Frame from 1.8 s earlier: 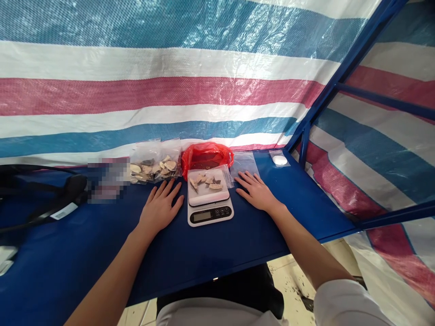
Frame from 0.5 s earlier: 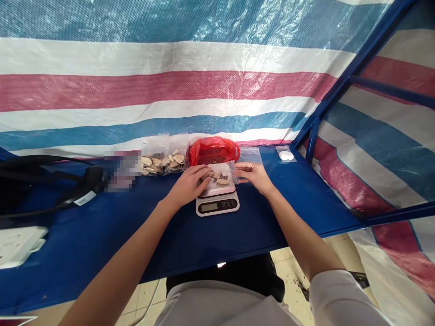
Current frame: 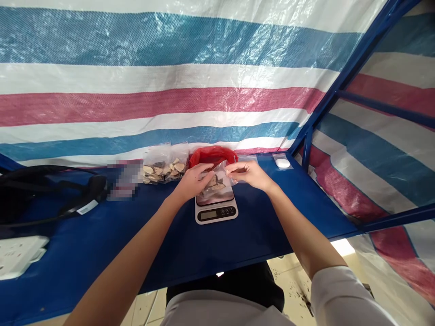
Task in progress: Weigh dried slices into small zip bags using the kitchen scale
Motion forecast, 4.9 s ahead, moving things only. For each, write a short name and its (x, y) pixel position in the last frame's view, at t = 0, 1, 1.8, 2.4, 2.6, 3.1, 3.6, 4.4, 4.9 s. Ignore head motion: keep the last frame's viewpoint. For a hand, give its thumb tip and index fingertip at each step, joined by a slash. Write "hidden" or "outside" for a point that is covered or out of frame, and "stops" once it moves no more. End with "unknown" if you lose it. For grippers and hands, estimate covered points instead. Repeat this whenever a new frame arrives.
small clear zip bag: (215, 183) (217, 182) (214, 183) (214, 185) (214, 185) (214, 185) (215, 187) (215, 191) (214, 192)
bunch of beige dried slices: (215, 186) (218, 190) (214, 192) (214, 194) (215, 195) (216, 193) (216, 196) (216, 201) (214, 202)
left hand: (215, 173)/(216, 166) (216, 163)/(214, 168) (205, 166)/(205, 168) (203, 169)/(203, 170) (202, 169)/(202, 170) (203, 169)/(203, 171) (208, 171)/(206, 173) (213, 173)/(210, 174) (211, 174)/(210, 174)
right hand: (228, 177)/(224, 171) (229, 163)/(226, 162) (225, 166)/(224, 168) (225, 166)/(225, 170) (224, 167)/(225, 170) (224, 166)/(224, 171) (222, 170)/(221, 174) (218, 173)/(218, 179) (219, 174)/(219, 181)

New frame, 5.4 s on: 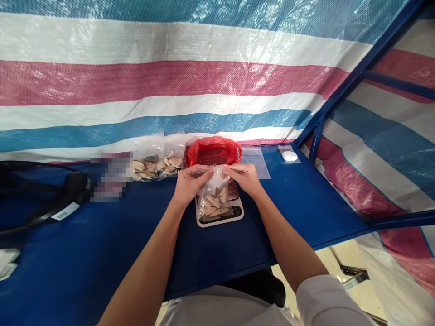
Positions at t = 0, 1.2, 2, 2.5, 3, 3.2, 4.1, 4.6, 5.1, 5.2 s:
small clear zip bag: (215, 191) (218, 193) (220, 185) (202, 173) (165, 148) (167, 152) stops
bunch of beige dried slices: (215, 204) (218, 206) (223, 198) (204, 185) (169, 161) (171, 163) (167, 168) (170, 161) stops
left hand: (215, 172)/(212, 170) (215, 172)/(213, 173) (210, 167)/(209, 176) (182, 153)/(186, 159) (154, 149)/(154, 139) (161, 154)/(161, 145) (156, 156)/(158, 148) (182, 186)/(185, 177) (186, 192)/(185, 179) (186, 192)/(185, 179)
right hand: (224, 170)/(222, 176) (221, 170)/(220, 172) (227, 162)/(224, 166) (204, 167)/(204, 163) (167, 140)/(166, 137) (170, 143)/(168, 140) (162, 158)/(161, 153) (236, 176)/(230, 169) (241, 185)/(235, 177) (241, 185)/(235, 177)

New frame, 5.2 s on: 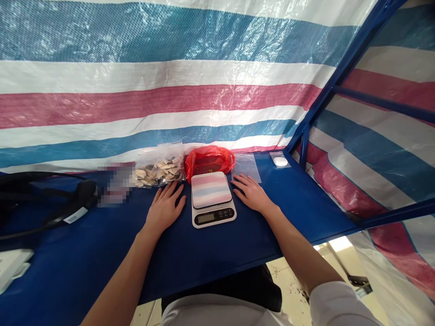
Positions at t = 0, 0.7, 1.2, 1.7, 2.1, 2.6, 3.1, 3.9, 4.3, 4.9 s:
small clear zip bag: (169, 162) (169, 162) (169, 162) (169, 162) (171, 160) (172, 161) (176, 157) (203, 184) stops
bunch of beige dried slices: (169, 168) (169, 168) (169, 168) (171, 169) (172, 170) (174, 171) (171, 167) (195, 188) (196, 188) (192, 194)
left hand: (184, 197)/(184, 185) (184, 197)/(183, 185) (183, 196)/(183, 186) (177, 171)/(179, 164) (177, 171)/(183, 159) (173, 164)/(180, 159) (177, 160)/(178, 153) (192, 179)/(190, 173) (189, 180)/(186, 173) (211, 166)/(208, 178)
right hand: (236, 190)/(230, 182) (236, 190)/(230, 182) (235, 189)/(230, 182) (233, 179)/(227, 176) (233, 180)/(227, 177) (233, 180)/(227, 177) (230, 175)/(221, 171) (219, 174)/(219, 172) (219, 174)/(219, 173) (211, 176)/(209, 174)

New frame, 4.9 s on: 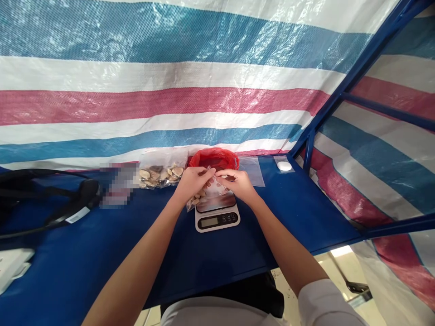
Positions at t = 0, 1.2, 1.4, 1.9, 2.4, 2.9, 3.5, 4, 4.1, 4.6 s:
small clear zip bag: (207, 189) (207, 184) (206, 184) (205, 184) (205, 186) (208, 182) (208, 185) (212, 177) (212, 175) (206, 156)
bunch of beige dried slices: (196, 197) (197, 190) (196, 191) (193, 193) (195, 192) (199, 183) (200, 188) (203, 185) (203, 183) (195, 159)
left hand: (217, 170)/(213, 182) (209, 174)/(206, 179) (211, 171)/(206, 180) (210, 174)/(207, 177) (204, 177)/(200, 178) (212, 188)/(212, 168) (214, 184)/(212, 167) (212, 181)/(207, 177) (211, 180)/(205, 176) (204, 161)/(197, 154)
right hand: (216, 180)/(214, 177) (220, 173)/(220, 176) (219, 174)/(219, 179) (217, 176)/(217, 179) (221, 178)/(220, 180) (220, 173)/(220, 176) (211, 175)/(213, 180) (222, 164)/(219, 166) (225, 161)/(222, 162) (225, 146)/(223, 143)

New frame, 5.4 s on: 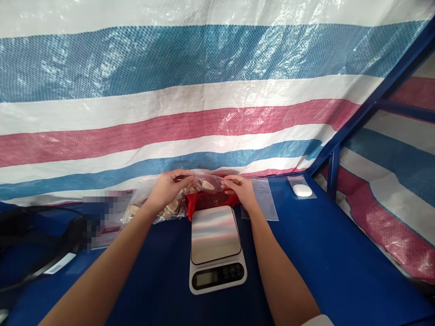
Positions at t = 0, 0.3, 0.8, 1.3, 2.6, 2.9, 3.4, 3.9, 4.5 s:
small clear zip bag: (205, 184) (205, 181) (207, 180) (209, 182) (208, 178) (207, 177) (208, 175) stops
bunch of beige dried slices: (198, 187) (203, 186) (210, 186) (213, 186) (212, 187) (213, 186) (215, 185) (218, 186) (215, 194)
left hand: (198, 178)/(195, 180) (198, 172)/(196, 179) (204, 168)/(201, 171) (203, 175)/(200, 177) (201, 167)/(198, 173) (199, 165)/(195, 171) (200, 163)/(197, 169) (199, 167)/(195, 172) (197, 163)/(193, 171)

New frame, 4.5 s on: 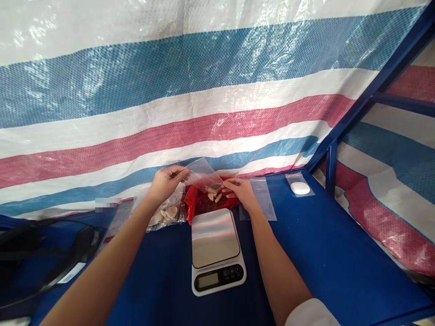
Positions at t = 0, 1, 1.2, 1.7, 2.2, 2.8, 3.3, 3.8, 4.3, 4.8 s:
small clear zip bag: (205, 177) (203, 190) (204, 192) (207, 209) (211, 222) (206, 239) (216, 236) (214, 239) (221, 235) (257, 206)
left hand: (192, 170)/(189, 178) (197, 182)/(196, 182) (195, 186)/(197, 187) (195, 208)/(198, 208) (197, 225)/(201, 217) (210, 214)/(211, 210) (211, 216)/(211, 211) (210, 218)/(210, 214) (209, 217)/(211, 217) (243, 215)/(245, 210)
right hand: (222, 182)/(222, 184) (222, 181)/(222, 182) (224, 183)/(224, 179) (227, 204)/(228, 199) (230, 210)/(231, 203) (219, 216)/(218, 208) (220, 213)/(221, 209) (217, 216)/(218, 212) (231, 210)/(230, 205) (267, 188)/(266, 186)

